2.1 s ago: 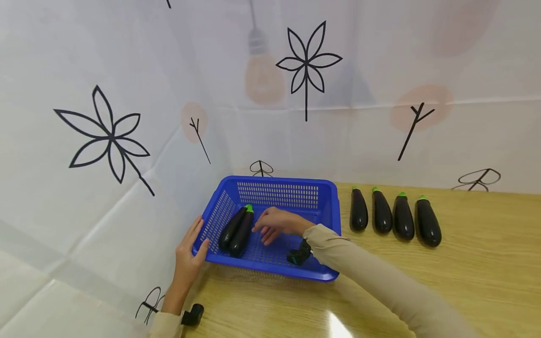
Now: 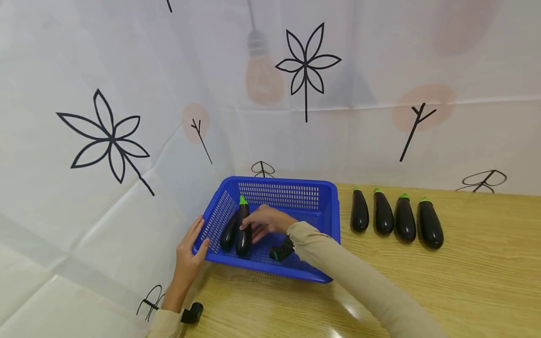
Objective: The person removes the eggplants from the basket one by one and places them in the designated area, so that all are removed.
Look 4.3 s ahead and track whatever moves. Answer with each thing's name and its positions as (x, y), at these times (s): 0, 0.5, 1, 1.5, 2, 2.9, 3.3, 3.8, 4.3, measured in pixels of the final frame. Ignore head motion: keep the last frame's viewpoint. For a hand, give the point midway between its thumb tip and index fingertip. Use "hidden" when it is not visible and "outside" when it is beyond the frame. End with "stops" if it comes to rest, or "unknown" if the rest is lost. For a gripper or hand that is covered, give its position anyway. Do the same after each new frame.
dark purple eggplant: (243, 230) (245, 224) (253, 221) (261, 222) (270, 221) (279, 222) (287, 221) (299, 222) (308, 223)
right hand: (249, 229) (251, 219) (259, 217) (267, 215) (276, 214) (286, 214) (294, 213) (306, 212) (316, 213)

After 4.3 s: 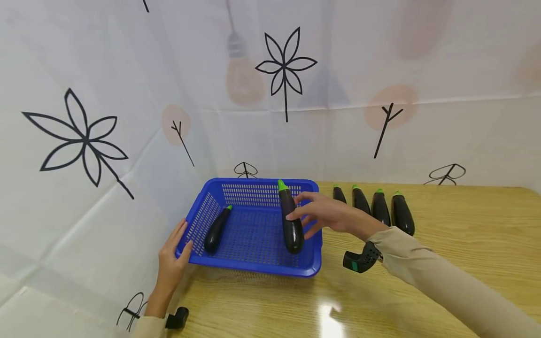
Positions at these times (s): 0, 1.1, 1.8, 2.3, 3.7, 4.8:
dark purple eggplant: (291, 220) (316, 217) (331, 215) (342, 216) (369, 215) (392, 207)
right hand: (299, 210) (325, 204) (340, 204) (351, 204) (379, 203) (404, 197)

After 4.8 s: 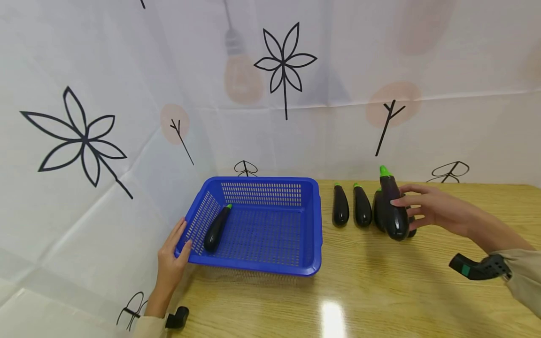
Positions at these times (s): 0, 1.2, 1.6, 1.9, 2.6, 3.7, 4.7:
dark purple eggplant: (393, 207) (414, 203) (420, 206) (423, 210) (429, 216) (425, 219) (424, 217)
right hand: (405, 197) (425, 196) (432, 199) (436, 202) (441, 209) (435, 207) (373, 192)

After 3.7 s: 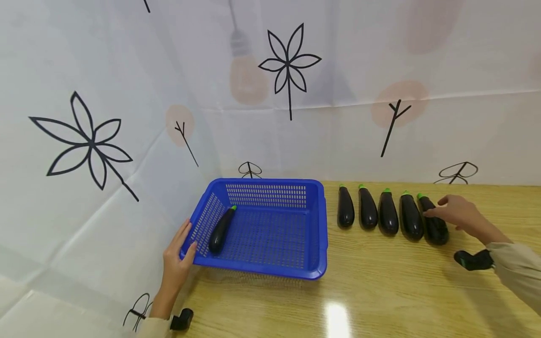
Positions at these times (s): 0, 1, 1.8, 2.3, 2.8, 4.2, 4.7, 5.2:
right hand: (443, 209) (379, 194) (331, 201) (307, 208) (290, 210) (245, 223) (240, 224) (230, 229)

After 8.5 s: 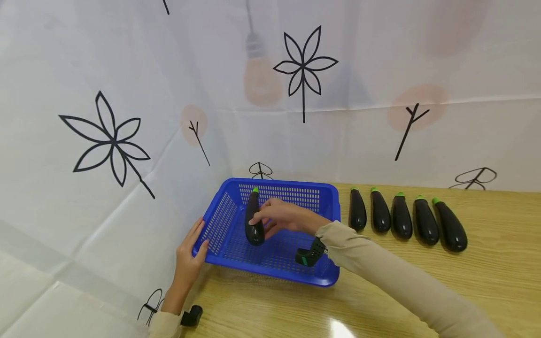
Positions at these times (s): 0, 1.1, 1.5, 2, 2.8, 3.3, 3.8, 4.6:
dark purple eggplant: (254, 219) (267, 218) (275, 216) (281, 216) (290, 216) (297, 217) (309, 217) (333, 217)
right hand: (260, 223) (277, 218) (284, 215) (290, 214) (300, 214) (308, 214) (319, 214) (344, 213)

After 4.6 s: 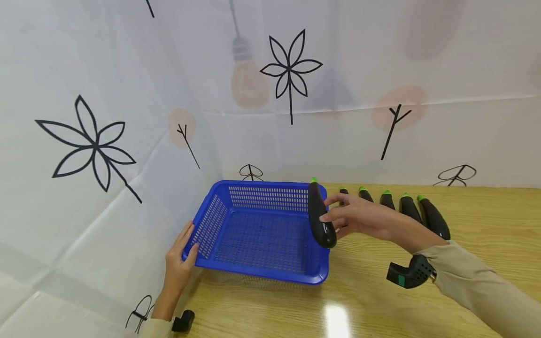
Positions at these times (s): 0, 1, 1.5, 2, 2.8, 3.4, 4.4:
dark purple eggplant: (320, 216) (350, 221) (363, 225) (376, 226) (397, 231) (416, 235) (436, 234)
right hand: (331, 212) (364, 217) (379, 219) (392, 222) (415, 228) (432, 231) (453, 233)

